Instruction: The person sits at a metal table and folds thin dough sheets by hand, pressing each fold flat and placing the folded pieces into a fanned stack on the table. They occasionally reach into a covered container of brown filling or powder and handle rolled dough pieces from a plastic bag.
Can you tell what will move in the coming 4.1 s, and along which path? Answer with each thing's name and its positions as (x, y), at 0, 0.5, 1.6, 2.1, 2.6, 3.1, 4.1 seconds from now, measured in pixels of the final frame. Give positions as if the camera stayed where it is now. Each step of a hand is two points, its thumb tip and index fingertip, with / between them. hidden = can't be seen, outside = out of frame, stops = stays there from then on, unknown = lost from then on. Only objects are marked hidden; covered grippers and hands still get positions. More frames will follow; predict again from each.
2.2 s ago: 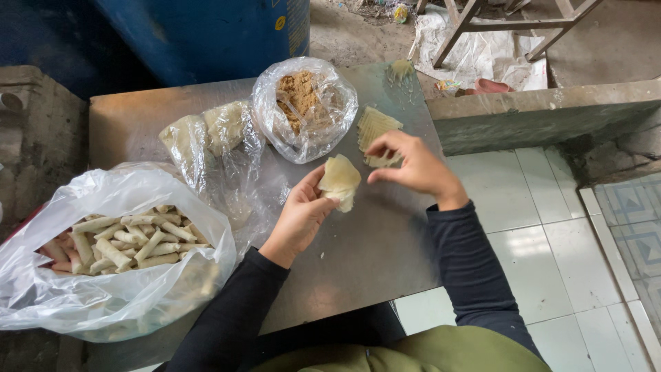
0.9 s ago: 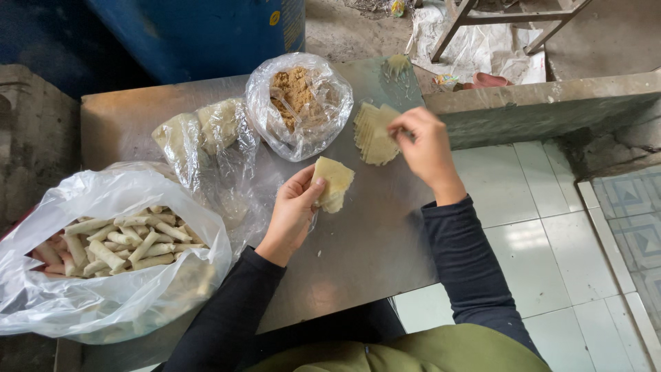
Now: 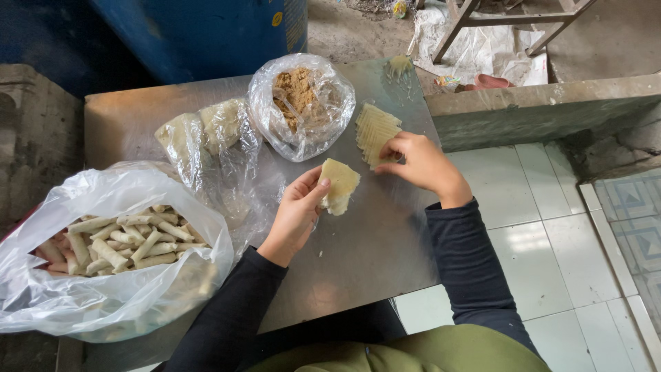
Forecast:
thin pale dough sheet: hidden hidden (418, 115) (386, 153) (390, 151) hidden hidden
left hand: (327, 180)/(334, 166) (337, 194)/(335, 165) (330, 182)/(329, 162) (331, 184)/(331, 164) (344, 203)/(341, 165) (336, 190)/(338, 166) (330, 201)/(337, 160)
right hand: (378, 171)/(383, 156) (350, 206)/(347, 185) (423, 122)/(418, 116) (396, 168)/(386, 163) (359, 204)/(361, 176) (411, 143)/(407, 140) (397, 172)/(385, 165)

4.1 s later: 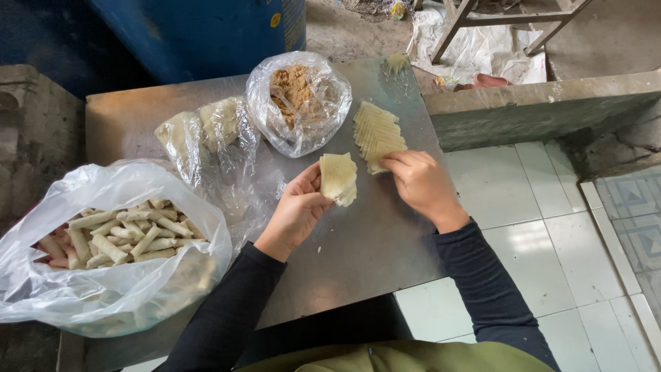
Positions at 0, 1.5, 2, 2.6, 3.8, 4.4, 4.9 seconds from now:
small bunch of pale dough sheets: (339, 179) (347, 183) (346, 183) (355, 198) (347, 189) stops
left hand: (329, 199)/(336, 158) (335, 200)/(343, 164) (335, 198)/(342, 164) (352, 196)/(361, 177) (337, 184)/(346, 171) stops
right hand: (395, 169)/(383, 163) (396, 172)/(387, 167) (397, 173)/(391, 171) (364, 200)/(359, 190) (386, 188)/(387, 177) (406, 159)/(409, 154) (408, 158)/(412, 156)

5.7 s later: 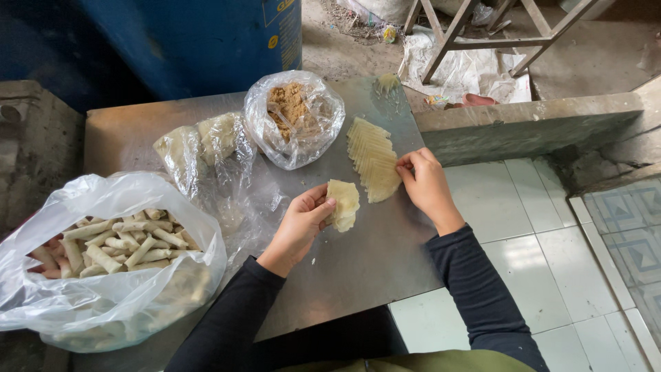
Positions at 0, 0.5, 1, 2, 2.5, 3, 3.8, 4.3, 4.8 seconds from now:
thin pale dough sheet: hidden hidden hidden hidden (351, 189) (368, 185) (383, 184) hidden hidden
left hand: (333, 199)/(342, 185) (340, 213)/(346, 182) (347, 213)/(353, 188) (345, 204)/(351, 184) (343, 213)/(351, 182) (347, 206)/(352, 188) (337, 200)/(343, 185) (353, 227)/(355, 188) (335, 201)/(339, 181)
right hand: (400, 167)/(400, 164) (391, 167)/(396, 154) (361, 205)/(357, 202) (353, 217)/(358, 211) (361, 196)/(362, 196) (375, 180)/(370, 179) (398, 195)/(389, 191) (363, 224)/(357, 209) (406, 179)/(402, 175)

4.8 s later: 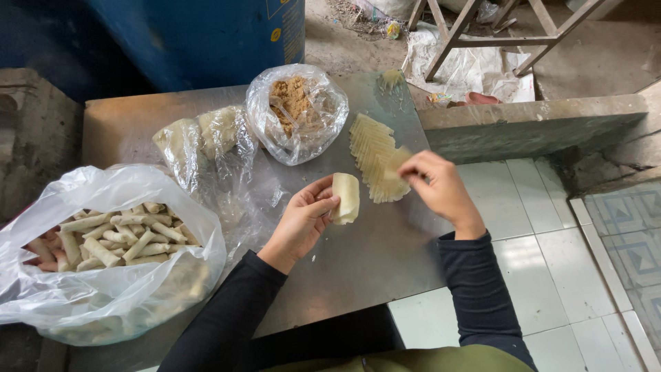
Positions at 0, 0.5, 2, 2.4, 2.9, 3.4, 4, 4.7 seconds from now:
thin pale dough sheet: (396, 168) (386, 189) hidden hidden hidden hidden hidden hidden
thin pale dough sheet: hidden hidden hidden (380, 206) (391, 200) (403, 202) stops
left hand: (335, 198)/(340, 177) (331, 191)/(335, 173) (337, 202)/(343, 186) (370, 214)/(376, 199) (378, 206)/(369, 182) (393, 195)/(359, 155) (394, 201)/(359, 160) (397, 194)/(360, 156)
right hand: (407, 177)/(404, 173) (399, 201)/(392, 197) (399, 207)/(389, 199) (402, 205)/(395, 186) (396, 188)/(400, 180) (412, 84)/(391, 58) (402, 87)/(381, 72) (414, 200)/(385, 183)

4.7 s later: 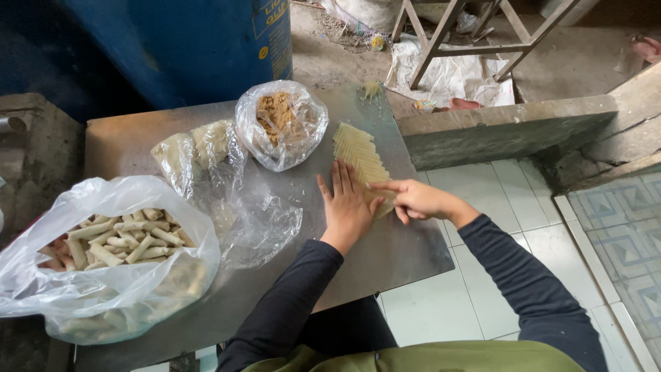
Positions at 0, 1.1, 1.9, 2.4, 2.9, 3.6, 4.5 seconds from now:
right hand: (400, 201)/(372, 186) (392, 162)/(359, 167) (387, 108)/(358, 94) (398, 175)/(367, 165) (401, 163)/(365, 174) (388, 92)/(360, 70) (385, 152)/(351, 143)

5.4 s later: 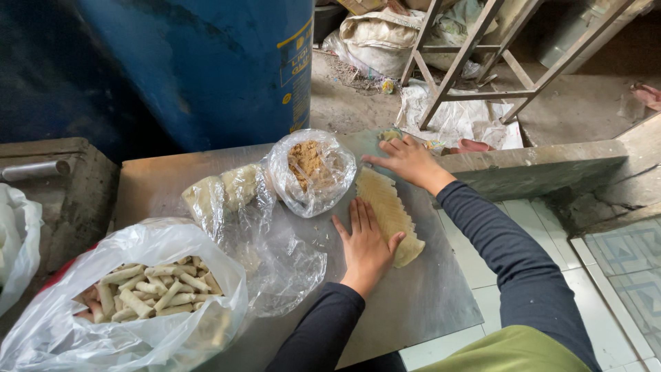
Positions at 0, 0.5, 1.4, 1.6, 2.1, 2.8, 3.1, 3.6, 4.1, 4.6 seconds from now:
thin pale dough sheet: (409, 248) (409, 248) (409, 248) (409, 248) (409, 248) (409, 248) (403, 253) (407, 230) (394, 224) (416, 222)
left hand: (409, 228)/(364, 195) (409, 227)/(364, 193) (402, 222)/(364, 191) (352, 232)/(343, 201) (296, 280)/(292, 272) (369, 274)/(366, 255) (285, 286)/(281, 265) (267, 327)/(260, 308) (321, 304)/(317, 277) (392, 238)/(382, 235)
right hand: (385, 153)/(346, 153) (386, 170)/(352, 169) (412, 182)/(394, 165) (428, 236)/(403, 220) (427, 247)/(403, 236) (409, 260)/(402, 251) (397, 260)/(397, 257) (416, 221)/(412, 215) (399, 205)/(395, 202) (417, 205)/(411, 203)

